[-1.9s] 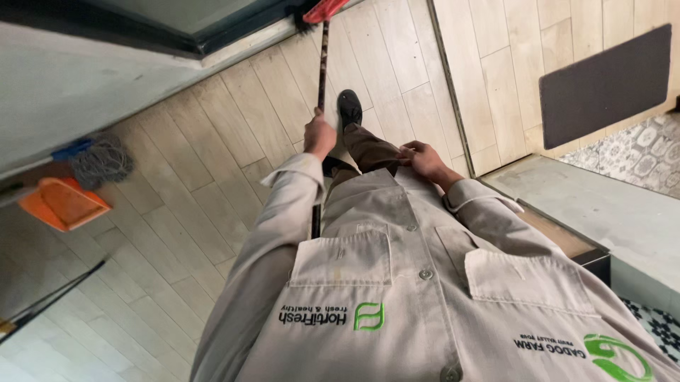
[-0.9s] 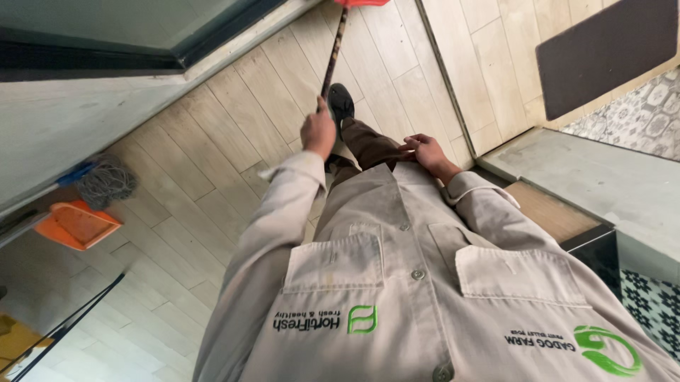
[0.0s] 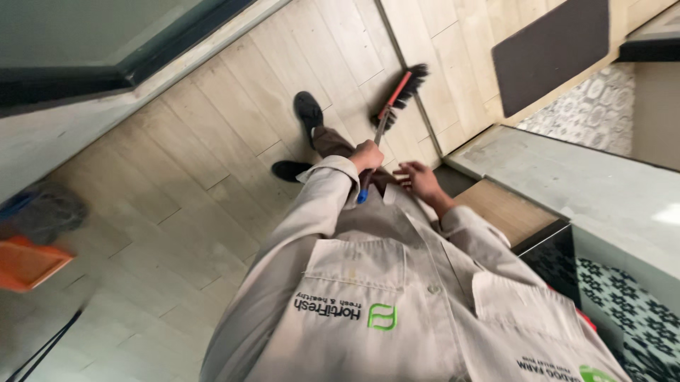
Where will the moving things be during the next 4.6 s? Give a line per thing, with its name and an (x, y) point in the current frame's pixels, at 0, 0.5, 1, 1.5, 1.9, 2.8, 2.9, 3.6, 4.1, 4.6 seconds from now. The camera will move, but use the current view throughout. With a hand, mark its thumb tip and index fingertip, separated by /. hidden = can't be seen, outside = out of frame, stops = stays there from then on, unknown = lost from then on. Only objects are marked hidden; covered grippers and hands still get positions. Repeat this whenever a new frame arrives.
red broom with black bristles and dark handle: (382, 125) (350, 90) (353, 73) (299, 135) (369, 53) (375, 107) (388, 115) (430, 150) (493, 18) (365, 55)
left hand: (385, 152)/(379, 158) (356, 107)/(356, 111) (364, 94)/(364, 98) (308, 178)/(306, 185) (373, 74)/(369, 84) (366, 152)/(366, 151) (373, 155)/(375, 158) (395, 171)/(396, 165) (476, 45)/(472, 49) (342, 110)/(341, 119)
right hand: (401, 159)/(395, 161) (408, 173)/(403, 175) (402, 163)/(398, 164) (386, 161)/(383, 164) (394, 164)/(390, 167) (383, 156)/(379, 156) (389, 157)/(383, 157) (416, 152)/(402, 154) (446, 151)/(436, 156) (442, 132)/(436, 137)

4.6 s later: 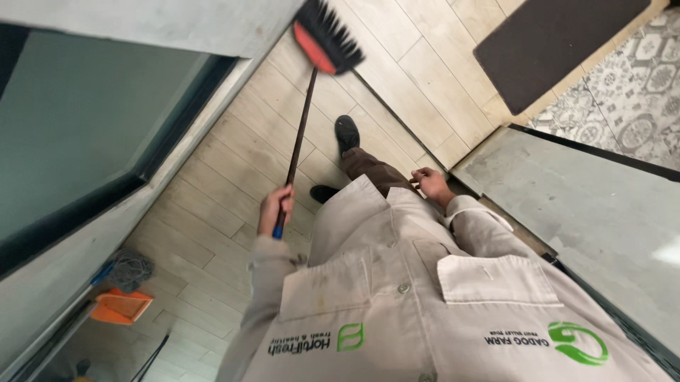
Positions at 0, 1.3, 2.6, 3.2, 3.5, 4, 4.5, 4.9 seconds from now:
red broom with black bristles and dark handle: (303, 125) (545, 72) (485, 80) outside (382, 40) (397, 144) (402, 71) (364, 160)
left hand: (292, 179)/(294, 187) (520, 96)/(509, 105) (439, 136)/(434, 141) outside (358, 104)/(359, 113) (401, 222)/(399, 228) (388, 115)/(387, 116) (355, 229)/(356, 226)
right hand: (410, 168)/(410, 172) (479, 160)/(482, 147) (471, 120)/(463, 120) (508, 155)/(499, 156) (492, 102)/(484, 103) (480, 127)/(476, 126) (504, 128)/(497, 127) (460, 173)/(459, 171)

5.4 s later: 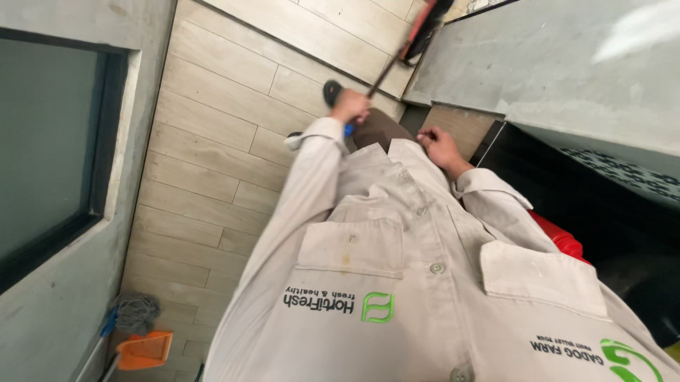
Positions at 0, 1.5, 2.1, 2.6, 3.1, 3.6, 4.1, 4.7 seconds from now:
red broom with black bristles and dark handle: (385, 72) (288, 133) (252, 185) (215, 133) (244, 137) (214, 104) (247, 137) (204, 134)
left hand: (383, 98)/(383, 109) (317, 177)/(318, 181) (291, 213)/(292, 216) (237, 155)/(240, 160) (300, 186)/(298, 180) (255, 139)/(259, 145) (304, 160)/(307, 163) (239, 148)/(244, 157)
right hand: (415, 132)/(416, 130) (418, 108)/(417, 110) (373, 90)/(370, 87) (337, 86)/(337, 84) (298, 62)/(300, 60) (305, 23)/(307, 23) (303, 33)/(308, 34) (314, 4)/(320, 7)

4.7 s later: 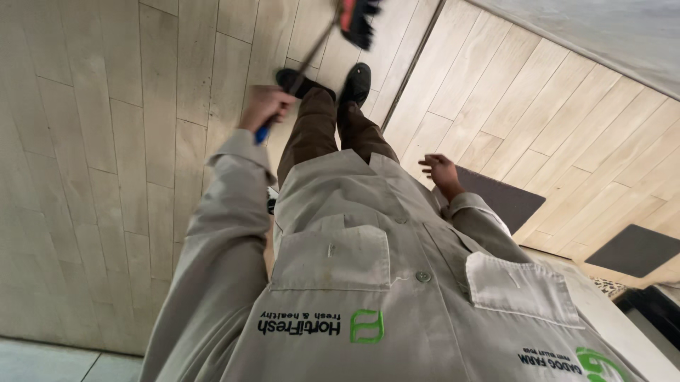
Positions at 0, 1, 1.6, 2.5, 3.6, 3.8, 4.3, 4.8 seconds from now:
red broom with black bristles and dark handle: (313, 53) (352, 101) (188, 111) (234, 166) (293, 165) (314, 178) (325, 196) (378, 223)
left hand: (302, 92)/(293, 99) (339, 126)/(331, 124) (216, 145)/(219, 146) (278, 193)/(276, 193) (320, 181)/(322, 184) (355, 213)/(358, 212) (357, 217)/(354, 216) (423, 268)/(418, 261)
right hand: (424, 150)/(422, 151) (367, 108)/(366, 102) (418, 103)/(421, 108) (409, 49)/(412, 49) (491, 113)/(487, 111) (459, 111)/(458, 107) (486, 112)/(485, 108) (422, 156)/(418, 147)

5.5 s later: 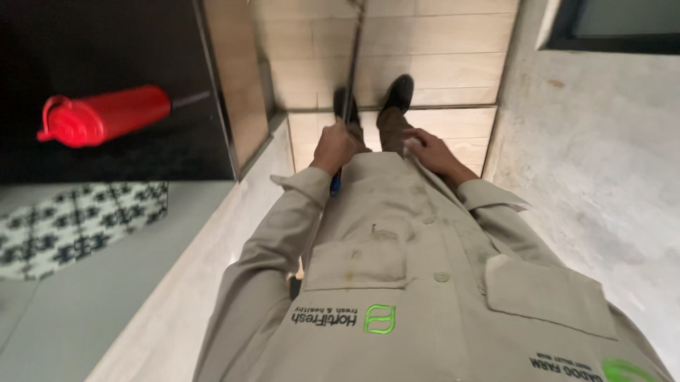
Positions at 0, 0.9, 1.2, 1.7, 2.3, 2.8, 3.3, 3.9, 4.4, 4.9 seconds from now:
red broom with black bristles and dark handle: (354, 58) outside outside hidden hidden hidden hidden hidden hidden hidden
left hand: (359, 138)/(345, 131) (393, 19)/(389, 19) outside outside outside outside outside outside unknown
right hand: (406, 143)/(405, 131) (439, 101)/(441, 88) outside unknown

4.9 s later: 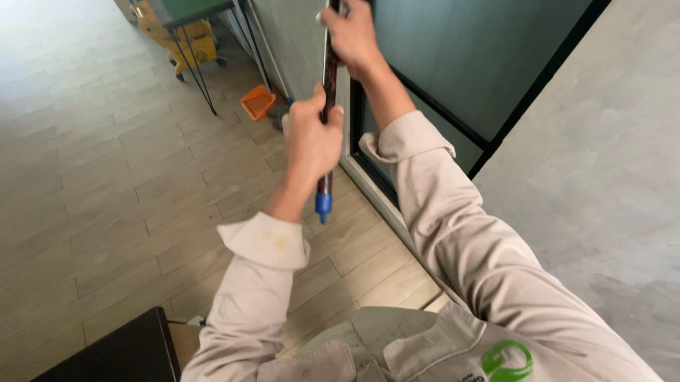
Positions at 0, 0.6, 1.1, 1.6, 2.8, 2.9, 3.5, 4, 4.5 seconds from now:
red broom with black bristles and dark handle: (334, 11) outside outside (350, 22) (303, 65) (297, 45) (429, 132) (392, 73) (423, 148)
left hand: (338, 106)/(332, 91) (352, 140)/(347, 126) (361, 134)/(342, 108) (348, 143)/(343, 122) (210, 145)/(216, 130) (210, 128)/(217, 116) (305, 131)/(307, 135) (331, 115)/(332, 125) (296, 150)/(294, 154)
right hand: (323, 15)/(322, 8) (334, 50)/(343, 9) (345, 35)/outside (336, 49)/(354, 6) unknown

